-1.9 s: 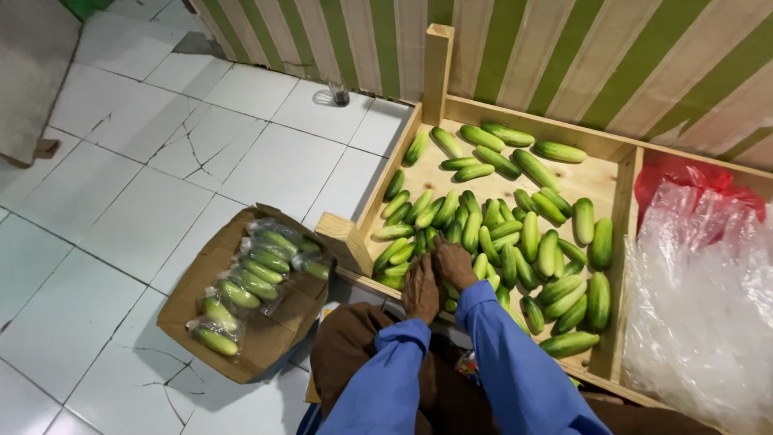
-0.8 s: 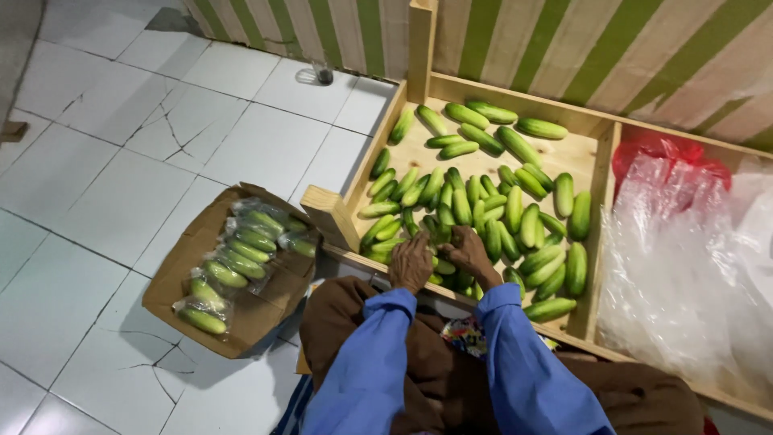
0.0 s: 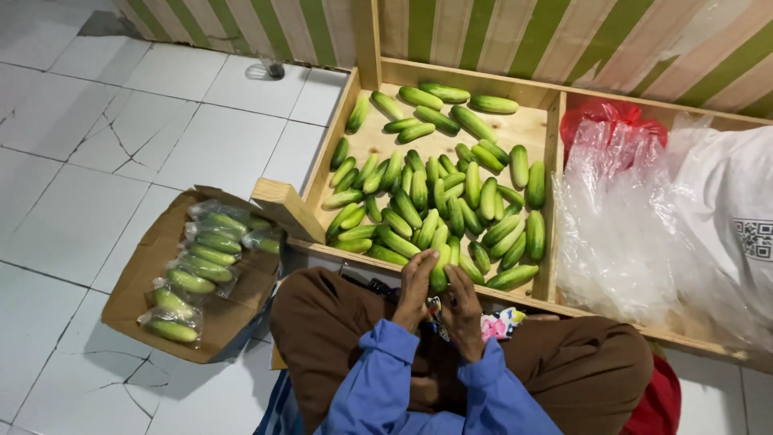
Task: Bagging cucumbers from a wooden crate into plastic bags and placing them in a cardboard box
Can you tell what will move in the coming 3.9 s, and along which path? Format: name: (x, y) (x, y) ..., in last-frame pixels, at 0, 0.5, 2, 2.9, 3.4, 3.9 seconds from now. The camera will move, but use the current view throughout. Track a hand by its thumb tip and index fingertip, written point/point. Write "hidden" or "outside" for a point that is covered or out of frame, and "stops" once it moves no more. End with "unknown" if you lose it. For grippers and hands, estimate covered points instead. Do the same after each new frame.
pale green cucumber: (440, 268) (423, 262) (456, 271) (456, 267) (476, 290) (461, 275)
colorful floral cloth: (486, 325) (477, 325) (464, 292) (468, 285) (485, 254) (484, 342)
left hand: (436, 253)/(434, 249) (413, 250)/(428, 244) (447, 266)/(453, 257) (440, 263)/(449, 256) (461, 272)/(462, 259) (452, 270)/(460, 271)
right hand: (441, 291)/(444, 269) (433, 322)/(435, 322) (455, 314)/(453, 305) (467, 309)/(460, 291) (491, 257)/(480, 264) (474, 287)/(462, 298)

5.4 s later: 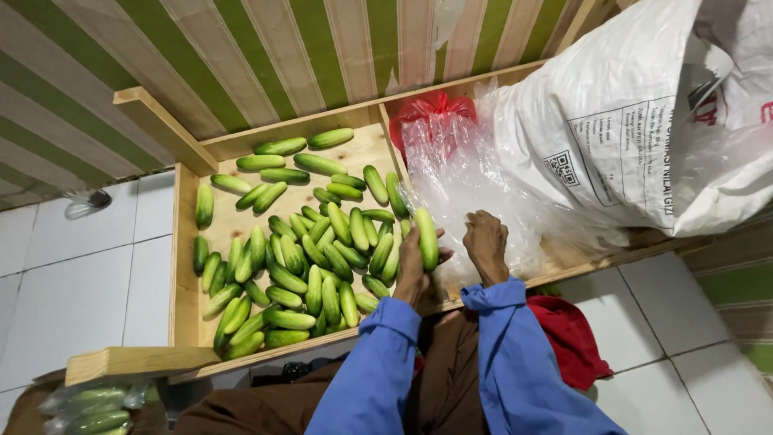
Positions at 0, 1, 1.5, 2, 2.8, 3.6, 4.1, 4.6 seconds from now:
pale green cucumber: (426, 238) (410, 243) (344, 255) (302, 295) (284, 317) (273, 322) (293, 306) (322, 291)
small clear plastic bag: (444, 217) (430, 232) (371, 244) (323, 281) (311, 293) (292, 299) (265, 292) (269, 307)
left hand: (414, 222)/(431, 229) (396, 227)/(424, 235) (326, 247)/(350, 236) (282, 284)/(302, 271) (265, 306)/(289, 286) (271, 307)/(281, 294) (244, 322)/(259, 299) (284, 322)/(278, 318)
right hand: (465, 223)/(467, 216) (456, 248)/(450, 239) (404, 292)/(390, 286) (350, 273)/(357, 247) (305, 285)/(314, 278) (306, 296)/(307, 279) (359, 355)/(362, 345) (306, 314)/(327, 293)

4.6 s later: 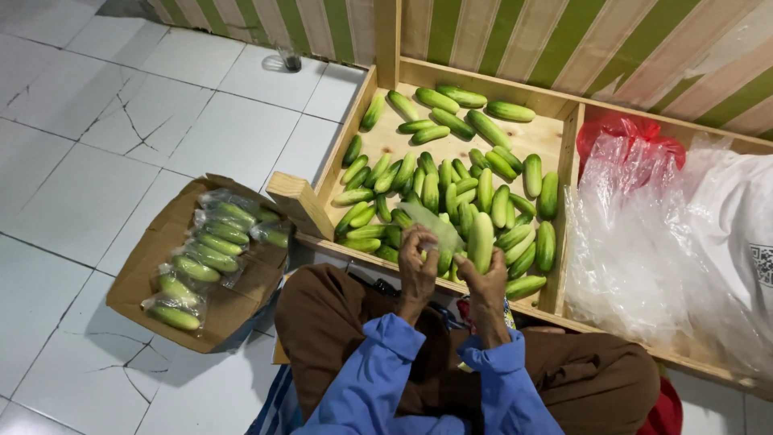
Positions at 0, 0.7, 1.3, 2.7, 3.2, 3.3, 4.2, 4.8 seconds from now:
pale green cucumber: (481, 243) (474, 249) (456, 292) (433, 277) (456, 264) (458, 261) (455, 266) (457, 270)
small clear plastic bag: (432, 230) (422, 236) (417, 239) (435, 255) (454, 258) (459, 255) (456, 259) (460, 263)
left hand: (436, 249)/(433, 242) (427, 257)/(428, 261) (431, 267)/(433, 258) (440, 271)/(436, 283) (445, 260)/(438, 241) (451, 248)/(448, 234) (445, 247)/(440, 237) (461, 249)/(446, 239)
right hand: (459, 254)/(479, 248) (455, 262)/(472, 257) (468, 357)/(473, 346) (447, 294)/(448, 292) (473, 249)/(479, 258) (477, 246)/(480, 257) (473, 249)/(478, 242) (483, 242)/(484, 236)

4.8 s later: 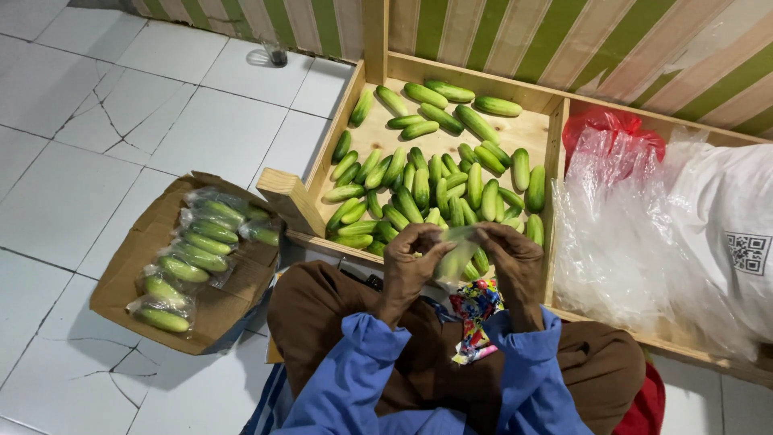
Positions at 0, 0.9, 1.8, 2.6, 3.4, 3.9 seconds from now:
pale green cucumber: (452, 262) (440, 286) (455, 290) (441, 290) (433, 306) (424, 300)
small clear plastic bag: (454, 256) (442, 280) (455, 283) (442, 286) (435, 301) (426, 294)
left hand: (455, 241)/(440, 232) (453, 258)/(443, 243) (456, 257)/(458, 257) (451, 265)/(446, 245) (451, 265)/(450, 260) (439, 258)/(439, 255)
right hand: (477, 235)/(477, 228) (462, 266)/(463, 253) (465, 257)/(468, 250) (457, 275)/(460, 253) (456, 269)/(453, 256) (453, 256)/(451, 242)

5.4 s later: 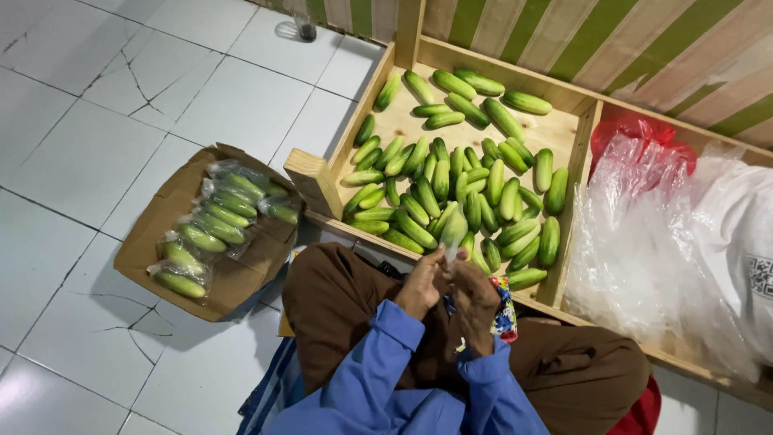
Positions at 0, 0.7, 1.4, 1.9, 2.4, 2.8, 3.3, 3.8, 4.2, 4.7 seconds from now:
left hand: (444, 244)/(459, 254) (444, 250)/(449, 251) (441, 238)/(441, 232) (438, 238)/(440, 229) (442, 245)/(443, 237) (431, 238)/(430, 237) (432, 240)/(436, 245) (433, 236)/(437, 243) (430, 236)/(428, 230) (428, 245)/(429, 240)
right hand: (456, 276)/(452, 267) (449, 261)/(445, 255) (446, 235)/(450, 232) (441, 242)/(439, 244) (448, 239)/(445, 248) (435, 250)/(435, 243) (442, 244)/(445, 241) (439, 243)/(439, 238) (437, 240)/(439, 238) (428, 242)/(431, 241)

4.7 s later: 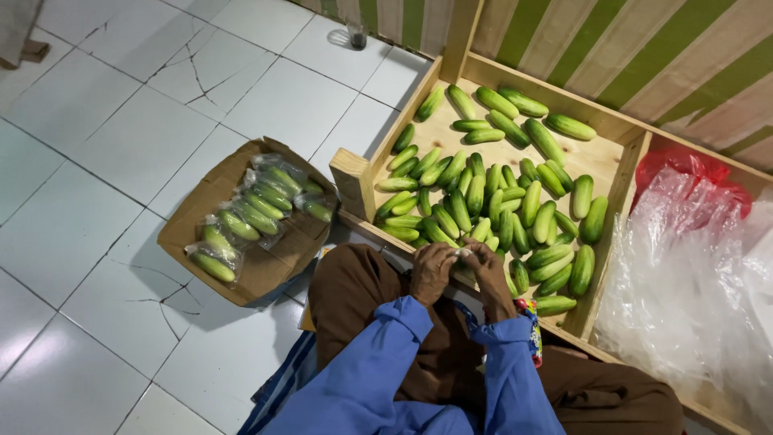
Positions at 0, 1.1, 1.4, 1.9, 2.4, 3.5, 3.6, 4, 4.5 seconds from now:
pale green cucumber: (477, 234) (409, 252) (337, 250) (286, 231) (304, 223) stops
small clear plastic bag: (472, 243) (404, 249) (330, 248) (281, 230) (300, 221) stops
left hand: (456, 257)/(457, 252) (384, 239)/(387, 236) (306, 241)/(313, 237) (259, 224)/(259, 227) (290, 224)/(289, 226) (286, 228)/(286, 229) (288, 228)/(287, 230) (288, 228)/(289, 228) (304, 233)/(301, 225)
right hand: (457, 254)/(460, 253) (413, 257)/(418, 236) (349, 262)/(355, 238) (315, 249)/(298, 225) (309, 260)/(320, 251) (301, 266)/(304, 252) (297, 265)/(304, 252) (289, 255)/(307, 244) (308, 256)/(315, 243)

